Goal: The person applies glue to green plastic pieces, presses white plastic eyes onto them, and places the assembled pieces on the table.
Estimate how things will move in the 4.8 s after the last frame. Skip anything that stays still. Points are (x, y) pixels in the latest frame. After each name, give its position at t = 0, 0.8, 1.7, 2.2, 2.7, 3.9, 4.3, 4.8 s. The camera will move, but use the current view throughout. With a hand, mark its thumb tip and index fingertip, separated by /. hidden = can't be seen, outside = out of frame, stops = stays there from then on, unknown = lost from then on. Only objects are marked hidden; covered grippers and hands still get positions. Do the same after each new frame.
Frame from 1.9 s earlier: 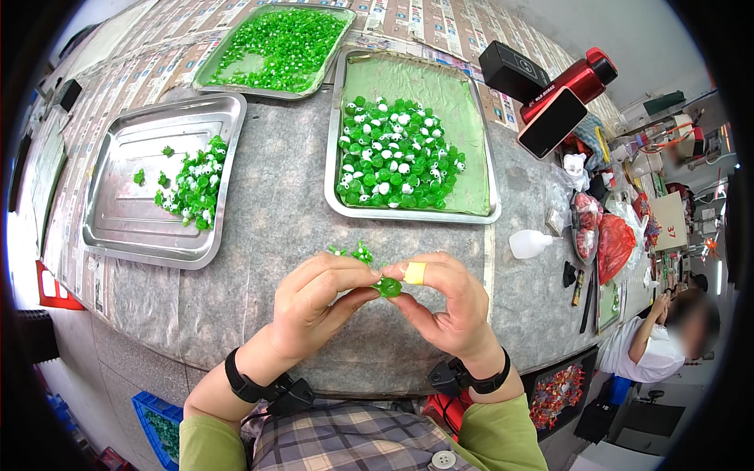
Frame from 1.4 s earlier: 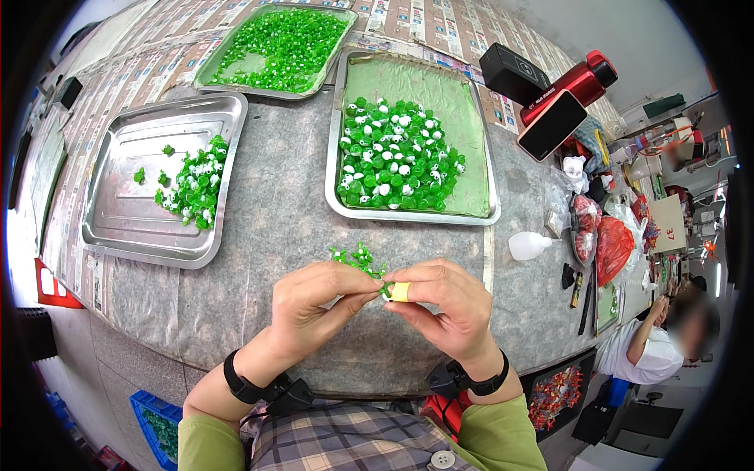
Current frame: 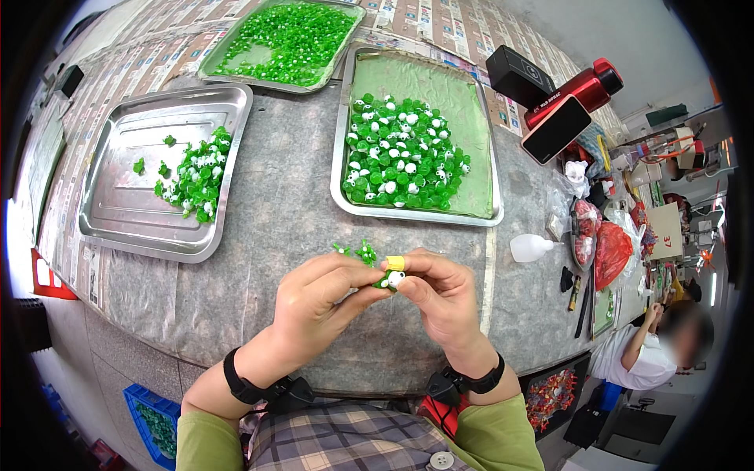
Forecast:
white plastic glue bottle: (529, 248) (529, 248) (529, 248) (529, 248) (526, 248) (483, 297) (493, 291) (490, 292)
small green plastic piece: hidden hidden (367, 247) (391, 274) (371, 259) hidden (380, 277) (377, 271)
left hand: (381, 292)/(376, 277) (376, 285)/(373, 267) (332, 237)/(329, 211) (379, 286)/(381, 264) (359, 263)/(367, 255) unknown
right hand: (398, 286)/(388, 265) (402, 277)/(391, 261) (374, 255)/(382, 245) (406, 273)/(404, 267) (513, 254)/(532, 243) (450, 328)/(504, 271) (470, 317)/(514, 264) (474, 313)/(511, 262)

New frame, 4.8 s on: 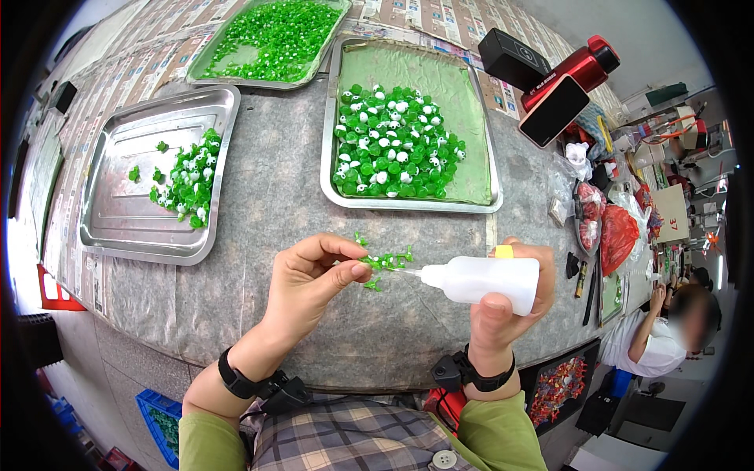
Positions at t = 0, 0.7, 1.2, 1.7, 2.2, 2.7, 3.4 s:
white plastic glue bottle: (484, 283) (535, 214) (535, 221) (536, 229) stops
small green plastic piece: (370, 264) (358, 245) (357, 244) (374, 269) (376, 277) (372, 265) (376, 271)
white and green plastic eye piece: hidden hidden hidden (400, 250) (379, 261) (387, 259) (387, 270)
left hand: (359, 266)/(361, 253) (350, 250)/(351, 240) (349, 249)/(349, 239) (364, 267)/(368, 256) (366, 279)/(368, 267) (361, 268)/(362, 256) (369, 278)/(366, 267)
right hand: (468, 306)/(508, 249) (530, 216)/(539, 200) (484, 197)/(502, 182) (408, 262)/(414, 224) (390, 274)/(395, 234) (393, 269)/(385, 254) (392, 273)/(383, 252)

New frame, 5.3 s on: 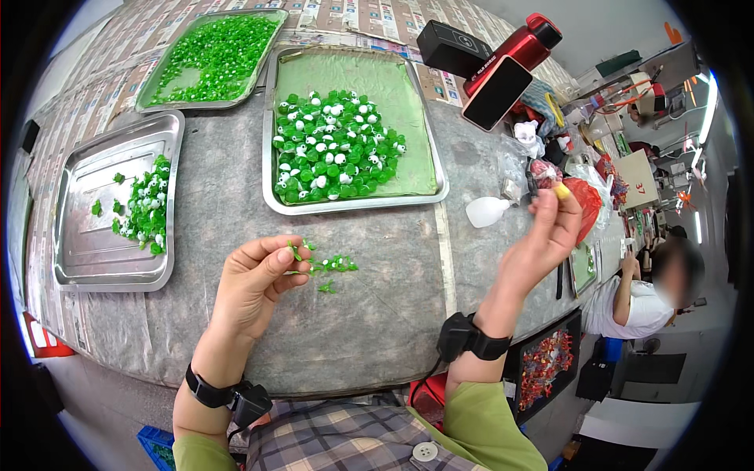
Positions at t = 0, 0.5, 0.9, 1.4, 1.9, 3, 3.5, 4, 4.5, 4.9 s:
white plastic glue bottle: (485, 211) (495, 199) (425, 245) (394, 271) (397, 263) (488, 188) (472, 210) stops
small green plastic piece: (295, 252) (307, 251) (307, 259) (314, 263) (314, 263) (305, 254) (305, 252) (308, 253) (311, 263) (317, 266)
white and green plastic eye piece: hidden hidden hidden hidden hidden hidden hidden (403, 170) (325, 252) (325, 255)
left hand: (284, 248)/(295, 239) (293, 251)/(304, 238) (294, 255)/(300, 252) (300, 260)/(306, 256) (298, 259)/(305, 261) (296, 257)/(297, 247) (295, 256)/(297, 247) (296, 254)/(300, 246) (300, 262)/(303, 250) (305, 269)/(307, 255)
right hand: (547, 195)/(555, 187) (488, 197)/(492, 184) (436, 282)/(468, 215) (378, 304)/(429, 240) (394, 292)/(436, 234) (489, 192)/(501, 177) (513, 190)/(531, 178) (405, 183)/(406, 167) (335, 263)/(328, 237) (335, 263)/(329, 240)

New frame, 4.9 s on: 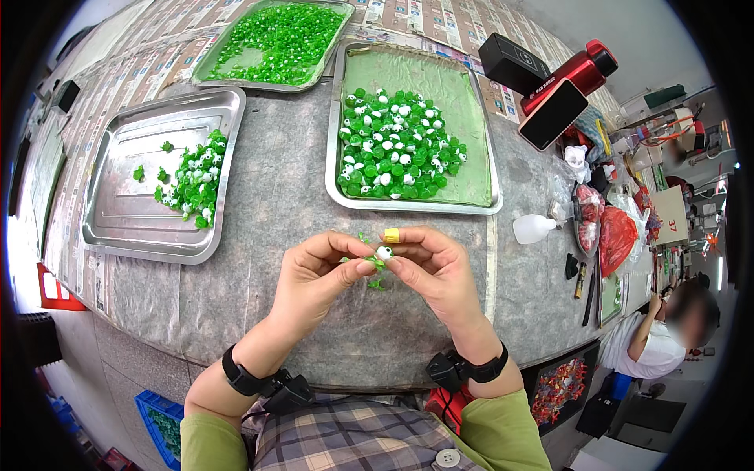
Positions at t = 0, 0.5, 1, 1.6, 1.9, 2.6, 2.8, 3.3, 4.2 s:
white plastic glue bottle: (531, 228) (531, 228) (531, 228) (531, 228) (531, 228) (531, 228) (531, 228) (531, 228) (481, 278)
small green plastic piece: hidden hidden hidden hidden hidden (386, 280) (392, 293) (358, 247) (366, 258)
left hand: (364, 264)/(366, 251) (361, 255)/(361, 244) (370, 270)/(368, 262) (374, 277)/(372, 268) (371, 272)/(367, 265) (367, 281)/(376, 262) (381, 299)/(395, 282) (349, 249)/(350, 241) (355, 256)/(360, 250)
right hand: (393, 262)/(390, 238) (400, 264)/(399, 237) (394, 274)/(388, 254) (397, 274)/(386, 254) (393, 271)/(385, 250) (391, 289)/(397, 252) (397, 287)/(395, 249) (553, 231)/(564, 224) (452, 315)/(504, 251)

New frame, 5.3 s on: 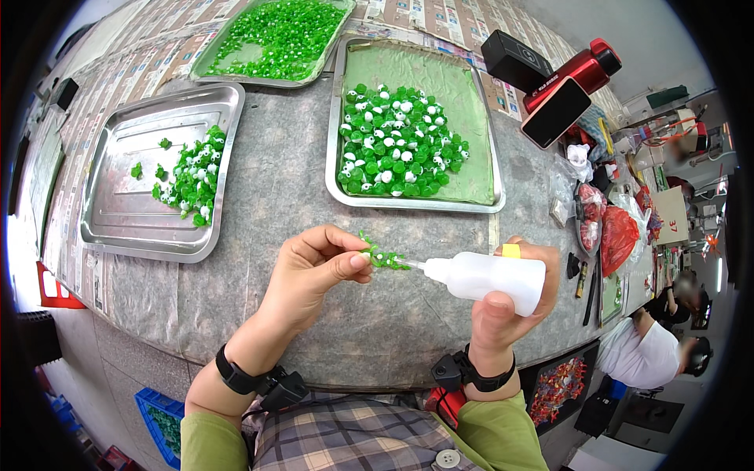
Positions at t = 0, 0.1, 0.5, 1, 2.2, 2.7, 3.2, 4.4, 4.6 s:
white plastic glue bottle: (489, 279) (484, 280) (514, 263) (542, 233) stops
small green plastic piece: (370, 253) (368, 253) (369, 250) (364, 248) (381, 265) (346, 270) (352, 269) (342, 258) (343, 259)
white and green plastic eye piece: hidden hidden hidden hidden (394, 257) (363, 265) (376, 262) stops
left hand: (359, 255)/(361, 248) (358, 254)/(360, 245) (359, 252)/(359, 241) (355, 249)/(354, 239) (370, 262)/(372, 252) (341, 270)/(332, 261) (354, 269)/(340, 259) (337, 252)/(332, 244) (337, 252)/(333, 245)
right hand: (471, 304)/(513, 252) (461, 302)/(508, 251) (510, 273)/(534, 236) (535, 232)/(545, 219) (396, 268)/(405, 229) (381, 256)/(371, 243) (385, 267)/(377, 263) stops

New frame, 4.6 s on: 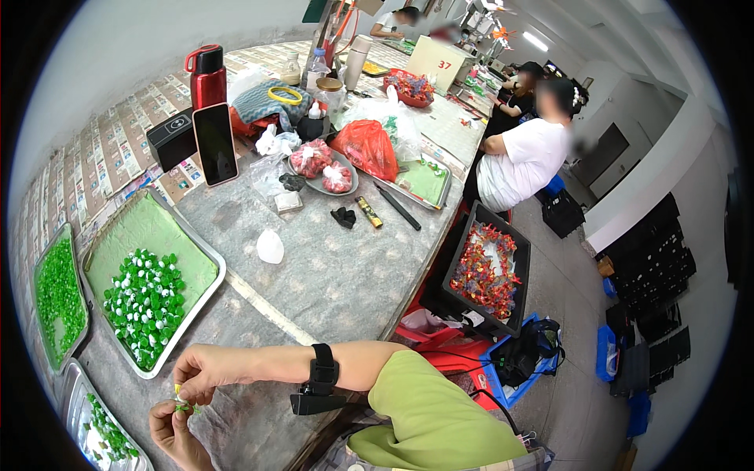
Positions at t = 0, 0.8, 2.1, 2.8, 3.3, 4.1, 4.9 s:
small green plastic piece: (183, 409) (182, 406) (188, 392) (183, 399) (190, 400) hidden (113, 416)
white and green plastic eye piece: (180, 399) (181, 392) (183, 389) (185, 396) (191, 395) hidden (111, 410)
left hand: (173, 409)/(172, 406) (174, 408)/(172, 407) (182, 400)/(179, 393) (188, 403)/(182, 398) (196, 404)/(188, 401) (111, 421)/(99, 419) (189, 398)/(192, 386)
right hand: (183, 398)/(186, 395) (185, 396)/(179, 386) (193, 390)/(181, 377) (195, 396)/(188, 387) (197, 391)/(188, 386) (201, 333)/(198, 323) (201, 385)/(192, 375)

